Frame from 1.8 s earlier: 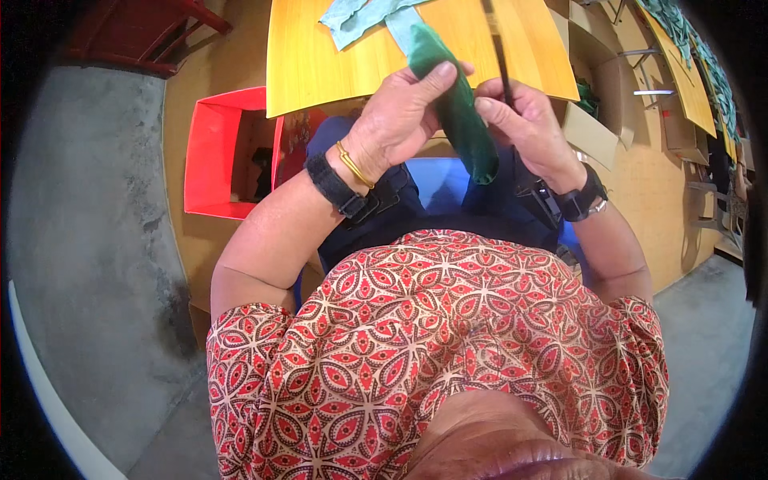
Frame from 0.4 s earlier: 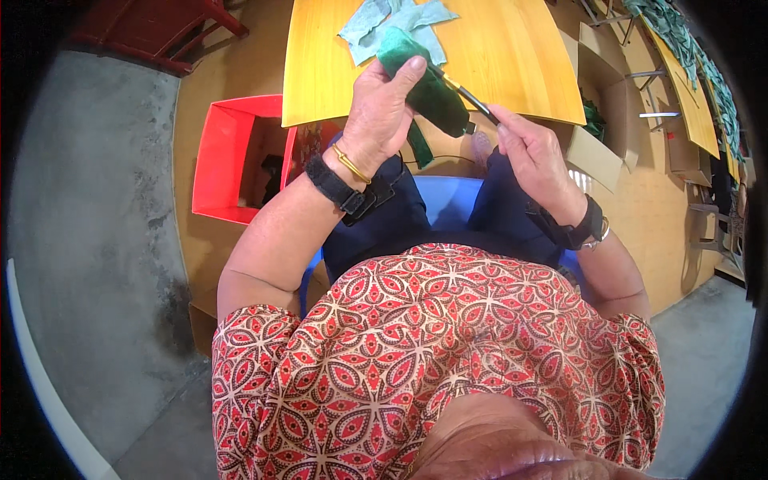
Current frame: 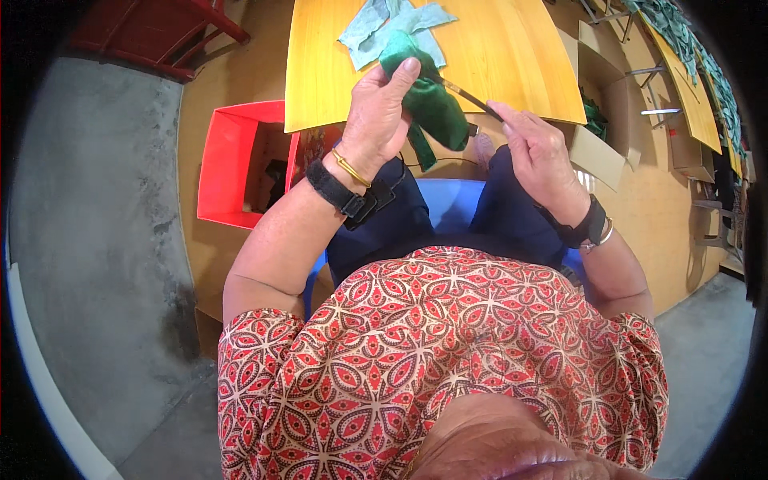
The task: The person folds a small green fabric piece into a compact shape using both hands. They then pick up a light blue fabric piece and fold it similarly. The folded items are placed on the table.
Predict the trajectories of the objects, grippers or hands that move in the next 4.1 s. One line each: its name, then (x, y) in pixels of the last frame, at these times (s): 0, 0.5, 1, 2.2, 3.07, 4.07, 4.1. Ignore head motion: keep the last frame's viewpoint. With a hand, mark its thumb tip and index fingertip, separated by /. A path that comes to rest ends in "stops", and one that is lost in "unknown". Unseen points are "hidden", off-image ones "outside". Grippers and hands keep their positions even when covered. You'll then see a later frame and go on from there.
green velvet fabric piece: (428, 94) (432, 100) (424, 110) (473, 138) (479, 144) (426, 101) (425, 99)
thin black stick: (473, 100) (470, 106) (520, 82) (472, 95) (490, 82) (460, 113) (460, 111)
left hand: (413, 64)/(421, 57) (409, 71)/(421, 65) (408, 75)/(424, 72) (474, 136)/(472, 141) (477, 142)/(475, 141) (416, 89)/(417, 89) (414, 89)/(416, 89)
right hand: (513, 129)/(498, 105) (504, 135)/(490, 119) (511, 127)/(502, 124) (488, 134)/(499, 136) (489, 132)/(496, 136) (507, 139)/(487, 115) (506, 140)/(486, 116)

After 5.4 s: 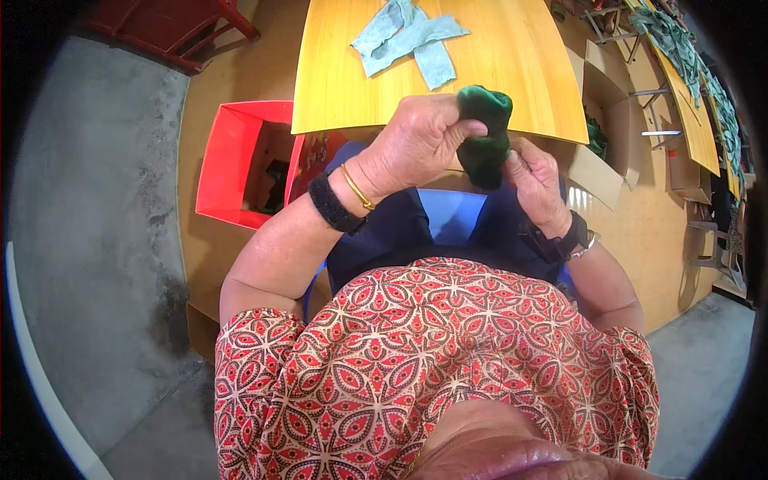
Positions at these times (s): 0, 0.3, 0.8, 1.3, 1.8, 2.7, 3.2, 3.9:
green velvet fabric piece: (485, 136) (484, 138) (488, 132) (491, 131) (484, 129) (479, 122) (481, 128) (480, 101)
left hand: (479, 128)/(481, 115) (477, 123)/(476, 113) (471, 115)/(483, 106) (486, 134)/(490, 119) (463, 107)/(465, 107) (460, 102)/(464, 88) (463, 104)/(466, 102) (465, 91)/(450, 57)
right hand: (505, 153)/(496, 152) (515, 148)/(497, 151) (525, 153)/(497, 149) (519, 151)/(502, 168) (518, 153)/(502, 166) (516, 154)/(504, 169) (521, 157)/(505, 167) (509, 150)/(505, 152)

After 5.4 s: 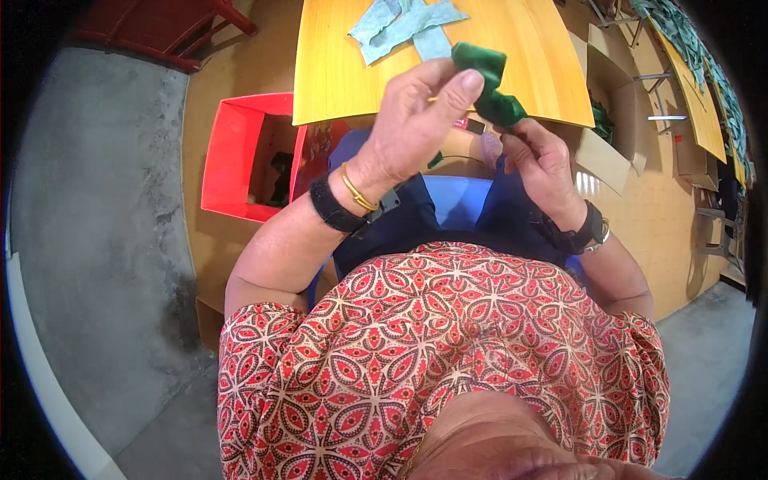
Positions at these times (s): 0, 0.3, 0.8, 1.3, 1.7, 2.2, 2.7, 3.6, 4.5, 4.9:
green velvet fabric piece: (490, 84) (489, 113) (487, 106) (490, 100) (496, 121) (486, 117) (486, 106) (489, 110) (494, 108) (494, 119)
left hand: (473, 72)/(490, 73) (478, 94)/(489, 100) (478, 92)/(490, 105) (470, 88)/(469, 105) (479, 124)/(485, 124) (481, 105)/(483, 122) (459, 86)/(457, 89) (472, 98)/(473, 107) (474, 101)/(488, 106) (477, 113)/(483, 124)
right hand: (510, 139)/(500, 134) (504, 152)/(493, 140) (507, 152)/(492, 151) (516, 138)/(509, 130) (522, 137)/(513, 125) (518, 147)/(507, 164) (513, 140)/(502, 136) (512, 138)/(504, 150) (524, 134)/(516, 132) (525, 137)/(516, 130)

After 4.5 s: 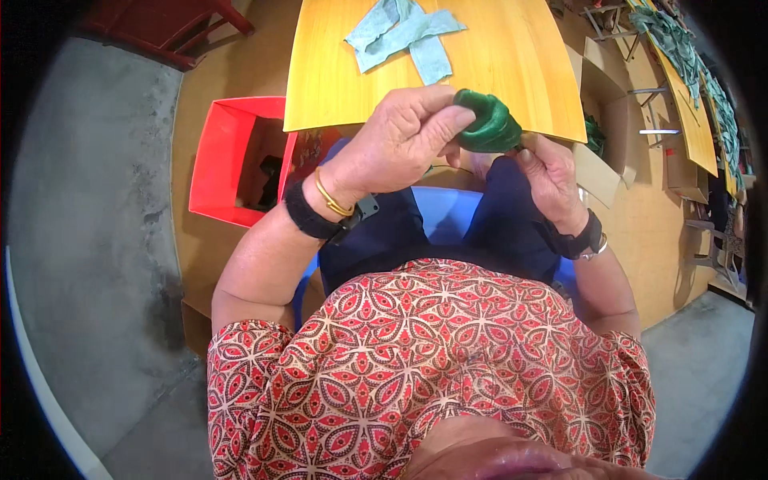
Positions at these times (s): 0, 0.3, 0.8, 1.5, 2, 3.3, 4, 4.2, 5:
green velvet fabric piece: (488, 122) (488, 133) (492, 105) (495, 112) (488, 109) (487, 117) (486, 132) (489, 113) (476, 141)
left hand: (469, 116)/(482, 121) (471, 128)/(477, 139) (464, 109)/(468, 90) (462, 104)/(455, 99) (452, 97)/(440, 101) (476, 109)/(477, 101) (465, 148)/(452, 138) (471, 122)/(470, 105) (455, 139)/(454, 130)
right hand: (517, 148)/(509, 146) (518, 151)/(509, 145) (520, 147)/(515, 139) (525, 144)/(524, 135) (531, 142)/(522, 117) (510, 154)/(505, 138) (512, 170)/(495, 179) (508, 155)/(495, 153) (503, 162)/(492, 140)

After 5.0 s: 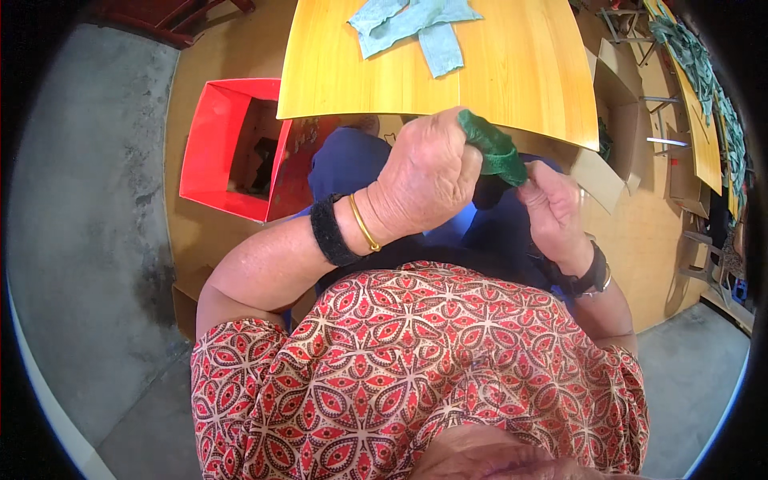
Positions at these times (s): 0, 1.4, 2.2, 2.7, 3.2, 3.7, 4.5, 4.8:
green velvet fabric piece: (494, 152) (517, 149) (511, 146) (511, 172) (496, 120) (448, 179) (460, 98) (453, 122)
thin black stick: hidden hidden hidden hidden hidden (486, 192) (501, 148) (498, 157)
left hand: (472, 148)/(472, 139) (506, 148)/(485, 154) (506, 119)/(526, 130) (513, 160)/(523, 166) (489, 101)/(500, 92) (487, 98)/(506, 95) (502, 130)/(507, 117) (474, 175)/(479, 166)
right hand: (522, 178)/(511, 151) (547, 169)/(537, 164) (531, 176)/(522, 162) (526, 187)/(518, 164) (536, 168)/(528, 159) (534, 187)/(522, 176) (507, 176)/(490, 175) (509, 180)/(497, 191)

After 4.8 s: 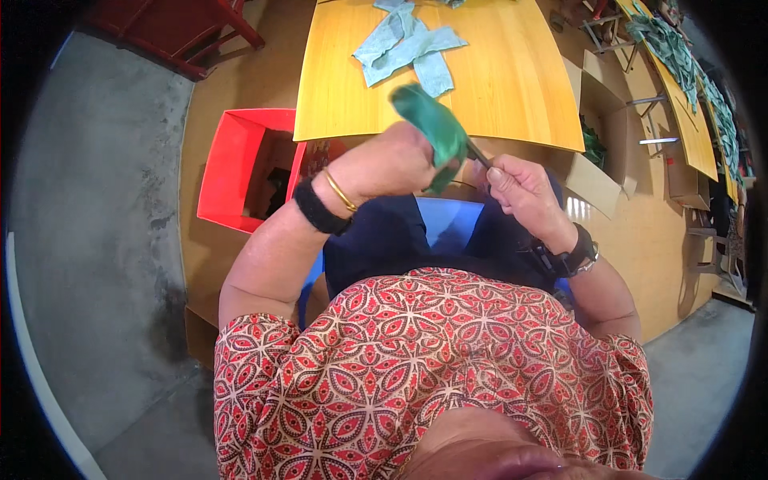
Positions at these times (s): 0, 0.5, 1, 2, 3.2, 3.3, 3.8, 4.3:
green velvet fabric piece: (437, 128) (465, 113) (466, 131) (473, 140) (478, 147) (476, 149) (479, 145) (469, 141)
thin black stick: (479, 155) (495, 159) (496, 170) hidden hidden hidden hidden hidden
left hand: (459, 171)/(463, 163) (454, 119)/(476, 107) (478, 140)/(475, 148) (460, 120)/(456, 122) (454, 128)/(453, 125) (455, 130)/(456, 126) (469, 141)/(476, 125) (453, 106)/(469, 105)
right hand: (490, 172)/(482, 184) (497, 168)/(486, 173) (496, 173)/(488, 179) (503, 167)/(493, 180) (515, 159)/(503, 145) (513, 164)/(503, 152) (503, 171)/(496, 183) (502, 163)/(500, 163)

